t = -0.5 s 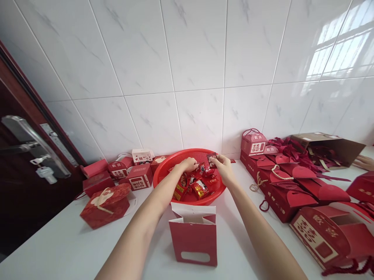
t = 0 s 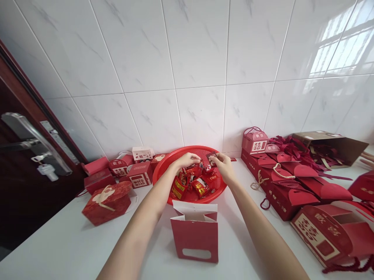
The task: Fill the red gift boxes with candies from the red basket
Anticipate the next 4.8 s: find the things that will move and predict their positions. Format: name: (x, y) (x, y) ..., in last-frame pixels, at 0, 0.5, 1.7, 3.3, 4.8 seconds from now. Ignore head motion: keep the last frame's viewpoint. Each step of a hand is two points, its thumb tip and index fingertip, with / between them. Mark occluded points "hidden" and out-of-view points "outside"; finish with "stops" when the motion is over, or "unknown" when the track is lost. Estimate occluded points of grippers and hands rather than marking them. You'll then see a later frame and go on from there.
left hand: (200, 162)/(202, 162) (204, 158)/(208, 148) (193, 177)/(194, 173) (209, 182)/(200, 182) (185, 166)/(183, 147)
right hand: (210, 156)/(213, 161) (209, 155)/(212, 160) (212, 155)/(214, 159) (207, 155)/(215, 159) (208, 154)/(206, 154)

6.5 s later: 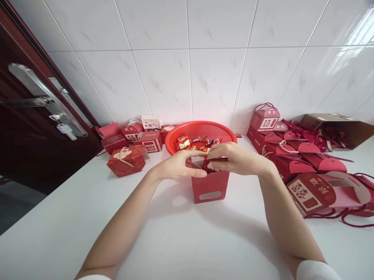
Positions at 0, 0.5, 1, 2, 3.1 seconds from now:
bunch of dark red candy packets: (214, 164) (214, 165) (210, 166) (212, 195) (212, 195)
left hand: (208, 175)/(211, 155) (208, 175)/(212, 155) (207, 173)/(209, 153) (208, 172)/(212, 158) (203, 167)/(205, 163)
right hand: (208, 166)/(213, 173) (213, 168)/(208, 171) (210, 166)/(207, 175) (214, 156)/(208, 160) (217, 157)/(229, 163)

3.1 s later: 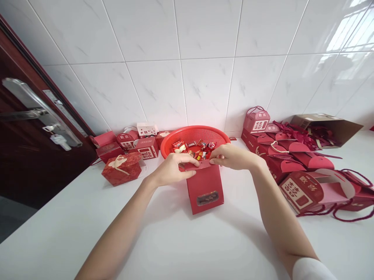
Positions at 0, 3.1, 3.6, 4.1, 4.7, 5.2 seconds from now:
tall red gift box with oval window: (205, 187) (333, 151) stops
red double-happiness gift box with white flaps: (147, 148) hidden (175, 156) (197, 184) (196, 198) (197, 202)
right hand: (211, 161)/(222, 166) (221, 202)/(218, 209) (231, 178)/(225, 176) (219, 187)/(205, 175) (200, 198)/(204, 190) (220, 195)/(212, 186)

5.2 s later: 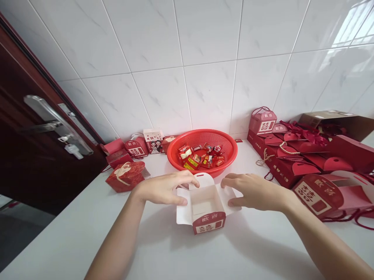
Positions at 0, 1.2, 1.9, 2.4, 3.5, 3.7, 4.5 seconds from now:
bunch of cartoon-printed candy packets: hidden hidden (213, 148) (214, 150) (214, 134) (215, 131) (213, 136)
left hand: (186, 203)/(198, 191) (197, 182)/(198, 171) (208, 154)/(207, 149) (212, 157)/(215, 148) (218, 140)/(214, 137) (222, 138)/(216, 133) (216, 130)/(212, 135)
right hand: (230, 201)/(221, 191) (222, 171)/(220, 170) (219, 132)/(220, 133) (221, 132)/(221, 133) (217, 132)/(219, 132) (218, 127)/(217, 132) (213, 135)/(213, 135)

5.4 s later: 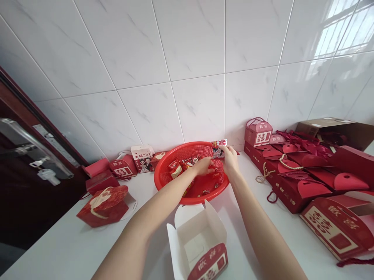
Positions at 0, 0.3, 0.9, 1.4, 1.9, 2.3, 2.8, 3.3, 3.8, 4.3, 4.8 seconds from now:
red double-happiness gift box with white flaps: (199, 245) (199, 245) (199, 245) (199, 245) (199, 245) (199, 245) (199, 245) (199, 245) (199, 245) (209, 262) (211, 263)
bunch of cartoon-printed candy packets: (219, 149) (218, 149) (203, 155) (196, 181) (205, 185) (207, 188) (207, 194) (186, 212) outside outside hidden
small red wrapped candies: hidden hidden (182, 167) (161, 196) (163, 203) (165, 203) (195, 258) (195, 258) hidden hidden hidden
right hand: (218, 144)/(221, 148) (216, 145)/(220, 149) (199, 157)/(201, 152) (186, 193)/(194, 166) (193, 196)/(202, 171) (197, 199)/(203, 173) (208, 205)/(205, 187) (188, 212)/(199, 208) (201, 229)/(191, 222) (216, 256)/(221, 247) outside/(225, 247)

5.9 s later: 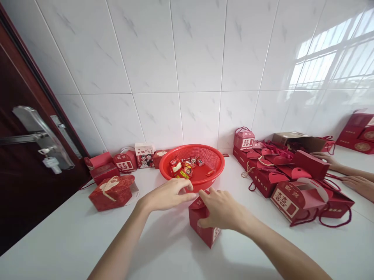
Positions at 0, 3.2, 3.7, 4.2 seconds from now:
red double-happiness gift box with white flaps: (205, 220) (251, 145) stops
red double-happiness gift box with red cord: (100, 161) (100, 161) (121, 145) (146, 125)

